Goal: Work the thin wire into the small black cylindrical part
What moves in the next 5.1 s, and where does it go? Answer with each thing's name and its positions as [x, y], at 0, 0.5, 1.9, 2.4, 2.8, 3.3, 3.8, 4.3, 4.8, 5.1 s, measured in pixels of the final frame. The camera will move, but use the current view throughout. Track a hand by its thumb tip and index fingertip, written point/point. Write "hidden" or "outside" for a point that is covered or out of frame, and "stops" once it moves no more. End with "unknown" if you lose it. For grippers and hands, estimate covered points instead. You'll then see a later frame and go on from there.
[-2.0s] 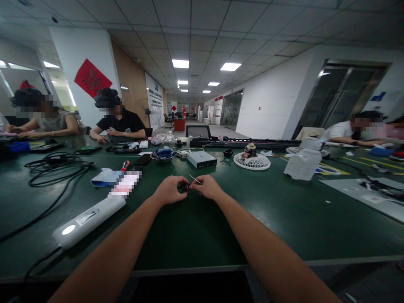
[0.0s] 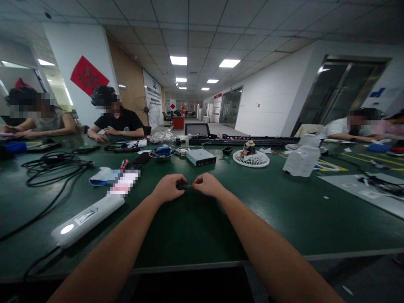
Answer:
small black cylindrical part: [182, 185] [180, 183] [183, 184] [180, 182] [181, 185] [183, 186] [178, 180] [175, 178] [182, 182] [182, 184]
thin metal wire tool: [192, 185] [194, 183] [193, 177] [190, 182] [191, 184] [192, 187] [190, 188] [191, 186] [193, 176] [192, 178]
left hand: [183, 190]/[186, 184] [182, 187]/[185, 182] [186, 191]/[189, 184] [182, 187]/[183, 181] [184, 189]/[186, 184] [184, 190]/[186, 185] [181, 184]/[181, 179] [178, 182]/[178, 176] [185, 187]/[188, 180] [186, 189]/[189, 183]
right hand: [194, 186]/[193, 187] [194, 184]/[198, 185] [189, 185]/[193, 185] [195, 184]/[193, 184] [194, 185]/[192, 186] [195, 187]/[192, 189] [188, 197]/[195, 197] [190, 195]/[193, 192] [190, 182]/[189, 182] [191, 183]/[190, 183]

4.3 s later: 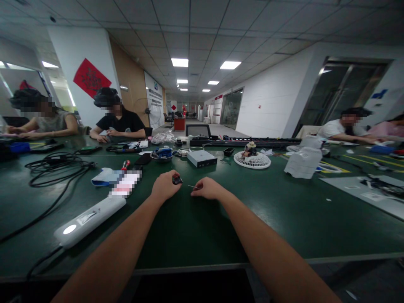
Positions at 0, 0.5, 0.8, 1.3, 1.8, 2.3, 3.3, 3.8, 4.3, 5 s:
small black cylindrical part: [177, 179] [184, 183] [184, 185] [184, 184] [184, 185] [184, 185] [183, 185] [182, 183] [184, 186] [182, 183]
thin metal wire tool: [193, 187] [194, 177] [193, 179] [194, 177] [194, 177] [194, 178] [192, 185] [192, 183] [193, 186] [198, 179]
left hand: [180, 183]/[180, 177] [187, 188]/[189, 181] [187, 190]/[190, 184] [188, 188]/[191, 181] [188, 189]/[192, 183] [187, 188]/[189, 183] [182, 188]/[185, 183] [183, 187]/[187, 182] [184, 189]/[188, 183] [184, 187]/[186, 180]
right hand: [192, 196]/[195, 193] [191, 183]/[191, 183] [192, 184]/[192, 185] [190, 183]/[191, 181] [189, 184]/[192, 185] [190, 184]/[192, 184] [194, 185]/[193, 186] [194, 186]/[194, 186] [194, 187]/[194, 188] [196, 190]/[201, 189]

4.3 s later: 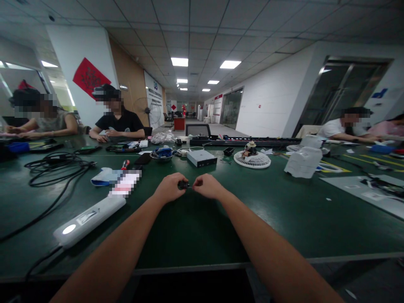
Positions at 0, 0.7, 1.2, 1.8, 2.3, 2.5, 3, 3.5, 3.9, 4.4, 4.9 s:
thin metal wire tool: [193, 186] [198, 179] [197, 171] [196, 172] [194, 177] [195, 176] [194, 178] [192, 182] [193, 185] [195, 186] [195, 177]
right hand: [194, 187]/[194, 188] [196, 189]/[201, 188] [196, 178]/[193, 177] [192, 182]/[191, 180] [190, 187]/[193, 185] [190, 186]/[192, 185] [197, 182]/[194, 181] [196, 186]/[192, 185] [198, 188]/[194, 188] [198, 189]/[195, 191] [194, 181]/[195, 181]

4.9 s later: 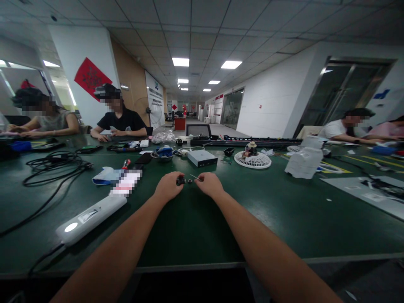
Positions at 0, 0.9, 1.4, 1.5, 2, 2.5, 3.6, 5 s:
thin metal wire tool: [195, 178] [196, 172] [194, 177] [194, 178] [191, 183] [192, 184] [191, 185] [194, 176]
left hand: [182, 184]/[184, 177] [188, 188]/[192, 180] [189, 187]/[193, 179] [187, 186]/[190, 178] [184, 187]/[186, 180] [183, 188]/[188, 182] [180, 183]/[181, 176] [188, 189]/[190, 181]
right hand: [195, 181]/[196, 182] [192, 180]/[191, 179] [190, 183]/[191, 183] [191, 180]/[192, 180] [194, 184]/[192, 184] [194, 186]/[192, 187] [189, 194]/[193, 192] [192, 183]/[191, 181]

